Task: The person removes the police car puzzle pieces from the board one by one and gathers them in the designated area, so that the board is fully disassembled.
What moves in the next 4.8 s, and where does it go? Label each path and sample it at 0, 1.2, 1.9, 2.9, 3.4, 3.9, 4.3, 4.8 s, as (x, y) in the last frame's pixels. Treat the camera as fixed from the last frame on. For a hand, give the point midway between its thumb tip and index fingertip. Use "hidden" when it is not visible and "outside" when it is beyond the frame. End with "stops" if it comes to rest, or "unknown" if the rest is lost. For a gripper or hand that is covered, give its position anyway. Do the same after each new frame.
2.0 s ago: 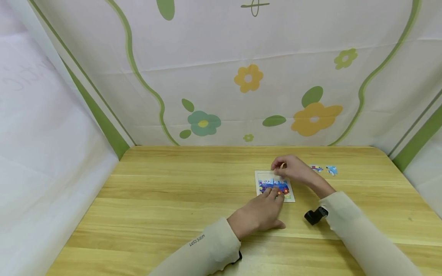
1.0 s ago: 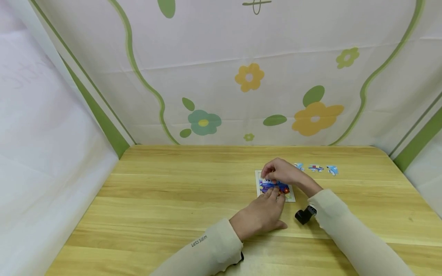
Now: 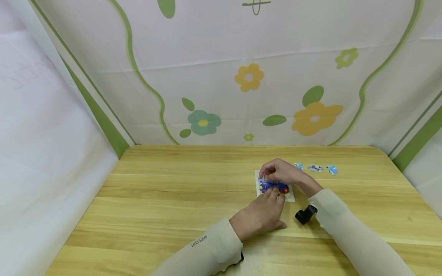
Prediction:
dark blue car hood puzzle piece: (264, 184) (280, 171) (301, 173) (303, 179) stops
right hand: (264, 181) (280, 167) (302, 170) (305, 177) (305, 177) (306, 179) (306, 179) (291, 176)

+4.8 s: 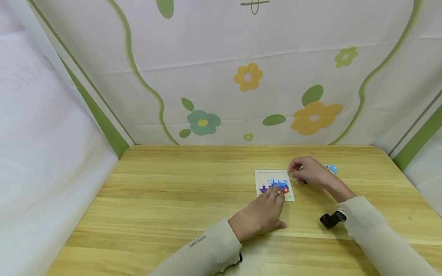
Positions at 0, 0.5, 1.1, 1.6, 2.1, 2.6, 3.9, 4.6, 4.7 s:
blue and white car window puzzle piece: (274, 183) (274, 183) (274, 183) (274, 183) (274, 183) (274, 182) (288, 175) (315, 176) (316, 177)
right hand: (291, 175) (277, 178) (277, 179) (275, 180) (275, 179) (277, 178) (289, 169) (318, 171) (320, 172)

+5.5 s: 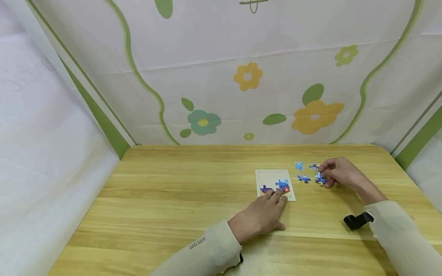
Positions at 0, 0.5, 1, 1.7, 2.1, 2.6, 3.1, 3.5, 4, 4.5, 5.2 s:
right hand: (323, 175) (323, 175) (324, 175) (325, 178) (325, 178) (324, 178) (302, 175) (287, 178) (284, 179) stops

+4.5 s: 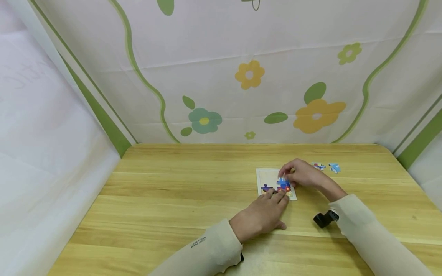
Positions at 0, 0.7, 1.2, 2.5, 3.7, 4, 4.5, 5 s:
blue car rear puzzle piece: (285, 182) (284, 182) (286, 179) (336, 177) (337, 180) stops
right hand: (283, 179) (285, 180) (287, 175) (337, 174) (342, 178) stops

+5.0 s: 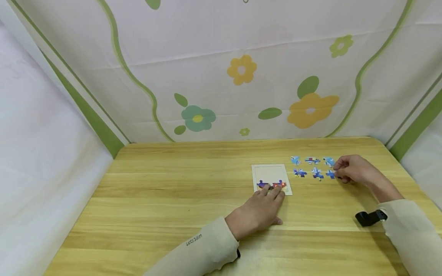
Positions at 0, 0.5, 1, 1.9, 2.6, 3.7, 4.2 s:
purple and cream corner puzzle piece: (261, 186) (261, 186) (261, 186) (261, 186) (263, 185) (272, 172) (291, 169)
right hand: (337, 173) (317, 165) (282, 168) (262, 178) (262, 181) (273, 169) (292, 165)

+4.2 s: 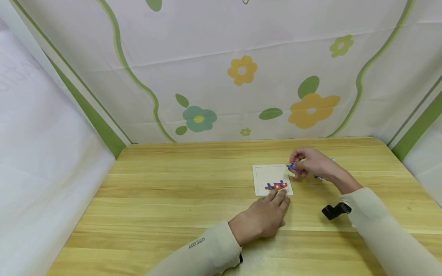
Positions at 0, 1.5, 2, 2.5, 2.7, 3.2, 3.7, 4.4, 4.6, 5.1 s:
purple and cream corner puzzle piece: (292, 169) (306, 185) (305, 186) (305, 186) (305, 186) (304, 186) (304, 186) (304, 189) (304, 189) hidden
right hand: (293, 165) (305, 182) (305, 183) (308, 184) (310, 187) (308, 187) (308, 186) (295, 180) (287, 179) (277, 182)

